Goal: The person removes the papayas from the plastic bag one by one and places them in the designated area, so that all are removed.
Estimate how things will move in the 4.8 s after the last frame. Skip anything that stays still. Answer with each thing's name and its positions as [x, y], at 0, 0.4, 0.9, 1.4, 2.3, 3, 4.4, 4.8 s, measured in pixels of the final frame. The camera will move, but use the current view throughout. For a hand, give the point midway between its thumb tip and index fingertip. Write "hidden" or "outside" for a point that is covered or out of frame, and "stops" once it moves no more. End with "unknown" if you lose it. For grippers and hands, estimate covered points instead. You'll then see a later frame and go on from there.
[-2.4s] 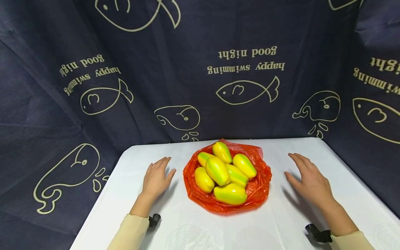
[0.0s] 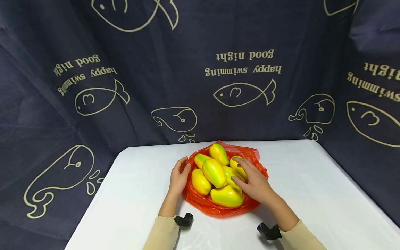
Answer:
yellow-green papaya: [214, 173] [214, 173] [214, 173] [213, 172] [214, 171] [219, 167] [258, 154] [269, 153]
right hand: [233, 170] [224, 170] [213, 169] [210, 169] [211, 168] [217, 164] [259, 151] [270, 151]

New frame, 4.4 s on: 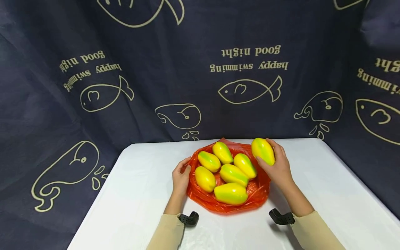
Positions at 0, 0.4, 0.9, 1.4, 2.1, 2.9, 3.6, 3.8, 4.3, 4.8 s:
yellow-green papaya: [263, 152] [274, 152] [279, 156] [280, 159] [281, 159] [278, 160] stops
right hand: [264, 149] [275, 149] [282, 154] [282, 156] stops

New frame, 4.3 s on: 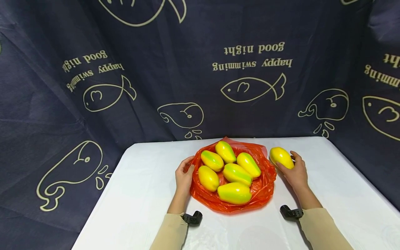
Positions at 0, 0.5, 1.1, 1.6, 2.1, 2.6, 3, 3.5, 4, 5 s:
right hand: [288, 158] [289, 155] [277, 150] [260, 157] [245, 169] [241, 178] [239, 184] [237, 190] stops

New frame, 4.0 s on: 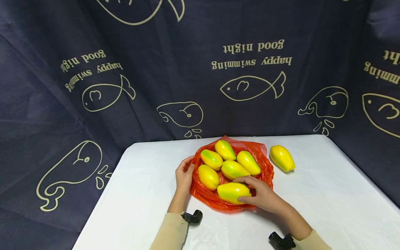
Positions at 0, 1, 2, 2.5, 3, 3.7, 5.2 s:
yellow-green papaya: [234, 193] [234, 192] [237, 182] [242, 176] [249, 169] [261, 158] [298, 151]
right hand: [236, 192] [236, 190] [241, 181] [248, 174] [255, 168] [267, 158] [306, 151]

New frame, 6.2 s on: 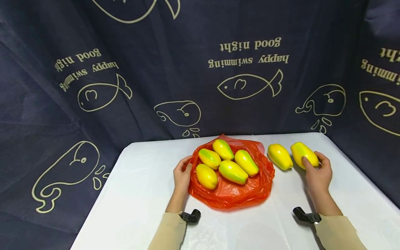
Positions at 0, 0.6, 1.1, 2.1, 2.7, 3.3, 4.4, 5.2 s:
right hand: [313, 155] [308, 156] [308, 156] [309, 156] [300, 149] [279, 147] [248, 159] [239, 167]

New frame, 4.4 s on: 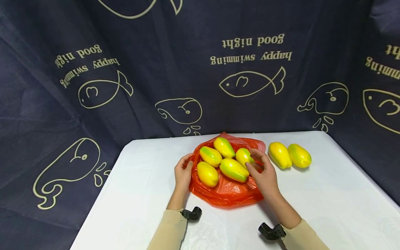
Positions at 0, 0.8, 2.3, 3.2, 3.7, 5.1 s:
yellow-green papaya: [234, 170] [233, 172] [232, 174] [235, 169] [241, 163] [273, 150]
right hand: [250, 157] [240, 165] [234, 172] [239, 167] [247, 162] [282, 149]

